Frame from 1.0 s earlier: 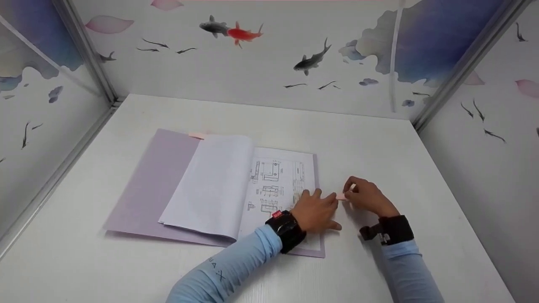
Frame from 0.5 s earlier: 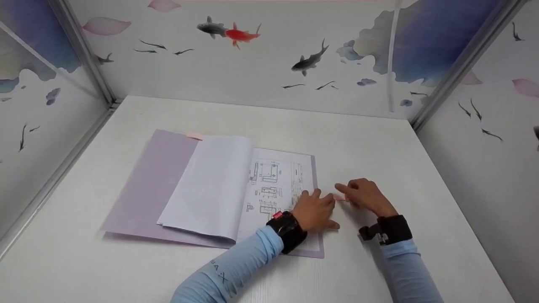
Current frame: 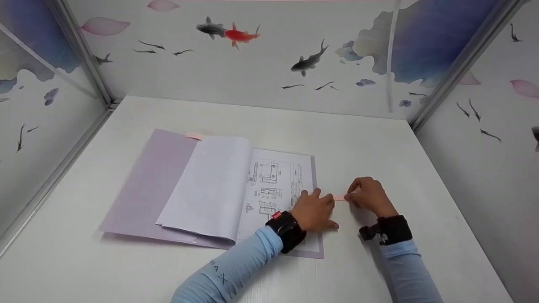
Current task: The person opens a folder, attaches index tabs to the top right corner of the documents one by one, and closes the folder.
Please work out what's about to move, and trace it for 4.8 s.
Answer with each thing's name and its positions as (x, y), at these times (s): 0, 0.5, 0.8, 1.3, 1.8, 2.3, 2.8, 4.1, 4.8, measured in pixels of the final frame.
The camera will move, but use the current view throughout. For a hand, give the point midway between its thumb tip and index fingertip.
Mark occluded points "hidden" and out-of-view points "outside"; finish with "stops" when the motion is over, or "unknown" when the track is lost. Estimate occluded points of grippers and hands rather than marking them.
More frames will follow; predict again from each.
pink index tab: (342, 198) (343, 197) (344, 197) (354, 197) (361, 194) (351, 190) (329, 175) (306, 158) (305, 157)
left hand: (338, 216) (337, 217) (337, 217) (337, 217) (337, 216) (315, 219) (309, 226) stops
right hand: (350, 196) (353, 196) (355, 196) (362, 195) (365, 190) (354, 189) (331, 171) (308, 156) (307, 156)

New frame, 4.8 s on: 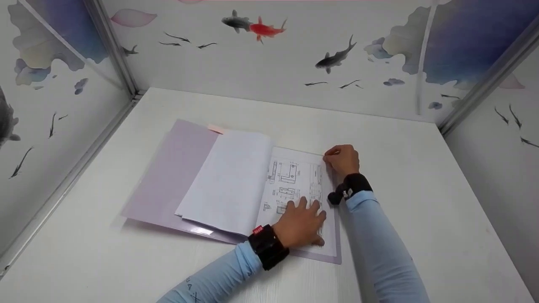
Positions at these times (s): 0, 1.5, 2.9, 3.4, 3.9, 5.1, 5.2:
purple folder with documents: (248, 189) (248, 189) (248, 189) (248, 189) (248, 189) (285, 185) (290, 185)
pink index tab: (326, 157) (331, 159) (339, 162) stops
left hand: (326, 230) (326, 230) (321, 230) (226, 177) (148, 187) (280, 181) (286, 186)
right hand: (328, 157) (333, 159) (327, 203) (325, 203) (326, 202) (331, 199) (334, 197)

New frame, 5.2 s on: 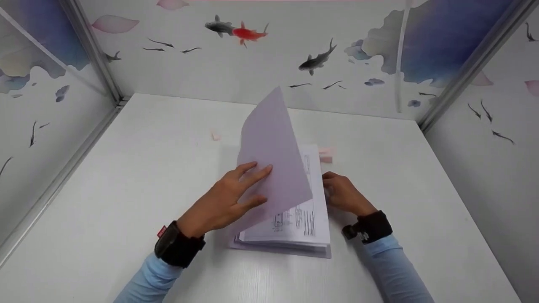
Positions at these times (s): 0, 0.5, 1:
left hand: (272, 185) (286, 203) unknown
right hand: (321, 194) (340, 177) unknown

